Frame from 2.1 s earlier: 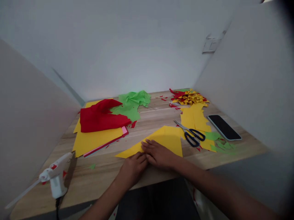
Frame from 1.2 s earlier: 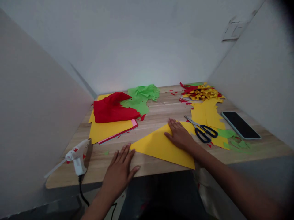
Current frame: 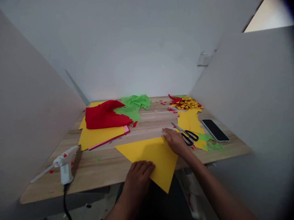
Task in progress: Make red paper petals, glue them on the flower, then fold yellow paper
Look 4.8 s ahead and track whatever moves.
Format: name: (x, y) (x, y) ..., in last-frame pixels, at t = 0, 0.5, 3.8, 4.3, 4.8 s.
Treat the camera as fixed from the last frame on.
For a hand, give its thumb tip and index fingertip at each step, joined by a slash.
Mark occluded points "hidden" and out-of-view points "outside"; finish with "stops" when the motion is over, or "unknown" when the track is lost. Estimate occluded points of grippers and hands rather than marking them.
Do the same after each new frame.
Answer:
folded yellow paper sheet: (154, 158) (152, 148) (143, 158) (144, 162) (149, 159)
left hand: (149, 173)/(156, 168) (140, 132)/(137, 125) unknown
right hand: (164, 134)/(162, 130) (172, 137)/(174, 141) (170, 172)/(162, 164) (171, 175)/(162, 167) (170, 172)/(161, 168)

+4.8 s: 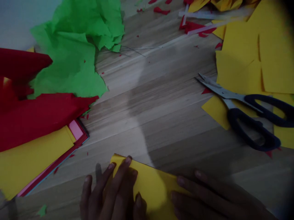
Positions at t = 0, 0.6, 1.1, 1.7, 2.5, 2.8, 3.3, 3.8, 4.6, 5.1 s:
folded yellow paper sheet: (145, 193) (135, 212) (140, 211) (142, 211) (129, 207) (128, 203) (128, 201) (138, 201) hidden hidden
left hand: (132, 191)/(133, 172) (165, 212)/(167, 182) (174, 212)/(166, 176) (169, 211)/(167, 179) (181, 217)/(176, 182) (171, 210)/(171, 182) (178, 213)/(171, 180) (180, 212)/(169, 182) unknown
right hand: (197, 218)/(175, 209) outside/(173, 211) (213, 205)/(206, 189) (204, 191)/(213, 199) (200, 213)/(181, 196) (199, 204)/(178, 186) (181, 201)/(166, 175) (207, 207)/(191, 184) unknown

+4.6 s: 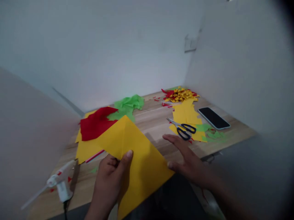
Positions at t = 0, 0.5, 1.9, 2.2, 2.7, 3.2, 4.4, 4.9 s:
folded yellow paper sheet: (137, 160) (117, 182) (146, 145) (147, 142) stops
left hand: (134, 153)/(131, 160) (108, 159)/(105, 148) (140, 161)/(142, 157) (149, 160)/(150, 155) (152, 160)/(150, 154) (153, 160)/(150, 154) (135, 153)/(129, 145) (157, 176)/(150, 155)
right hand: (168, 161)/(166, 139) (143, 175)/(147, 178) (153, 167)/(152, 163) (157, 148)/(159, 140) (156, 146)/(158, 146) stops

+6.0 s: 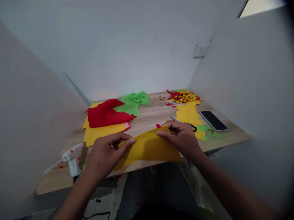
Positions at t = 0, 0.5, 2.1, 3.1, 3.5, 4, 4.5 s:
folded yellow paper sheet: (148, 148) (144, 155) (140, 142) (140, 151) (150, 145) (155, 145) (156, 145)
left hand: (134, 141)/(131, 143) (114, 151)/(110, 143) (115, 131)/(117, 133) unknown
right hand: (157, 132)/(162, 135) (163, 128)/(167, 131) (158, 126)/(155, 124) (158, 159)/(151, 152) (154, 145)/(153, 144) (160, 135)/(160, 137) (162, 127)/(160, 132)

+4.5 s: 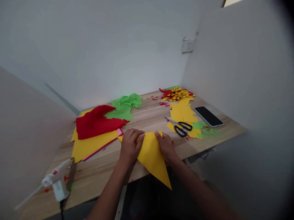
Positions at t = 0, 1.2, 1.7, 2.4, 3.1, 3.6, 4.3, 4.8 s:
folded yellow paper sheet: (151, 153) (134, 115) (139, 139) (139, 139) (138, 139) (140, 138) (140, 139) (137, 138)
left hand: (143, 134)/(144, 134) (109, 133)/(113, 133) (147, 175)/(150, 157) (141, 173)/(146, 160) (136, 174)/(145, 162) (137, 176)/(145, 163) (140, 174)/(147, 161) (145, 153)/(151, 147)
right hand: (155, 131)/(154, 136) (160, 125)/(156, 129) (158, 150)/(153, 144) (148, 155)/(147, 147) (153, 151)/(151, 143) (158, 147)/(156, 140) (174, 140)/(168, 132) (164, 143)/(163, 141)

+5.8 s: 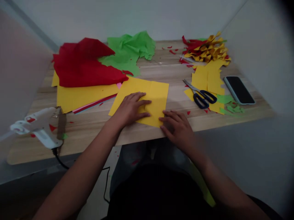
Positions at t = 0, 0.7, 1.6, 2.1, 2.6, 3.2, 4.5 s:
left hand: (148, 115)/(149, 103) (148, 115)/(151, 107) (147, 115)/(150, 106) (150, 114)/(153, 104) (158, 113)/(161, 101) (162, 117)/(162, 101) (163, 96)/(166, 86)
right hand: (163, 126)/(160, 120) (151, 96)/(149, 87) (152, 111)/(157, 96) (156, 99)/(163, 87) (166, 114)/(160, 108) (166, 131)/(159, 131) (170, 86)/(167, 84)

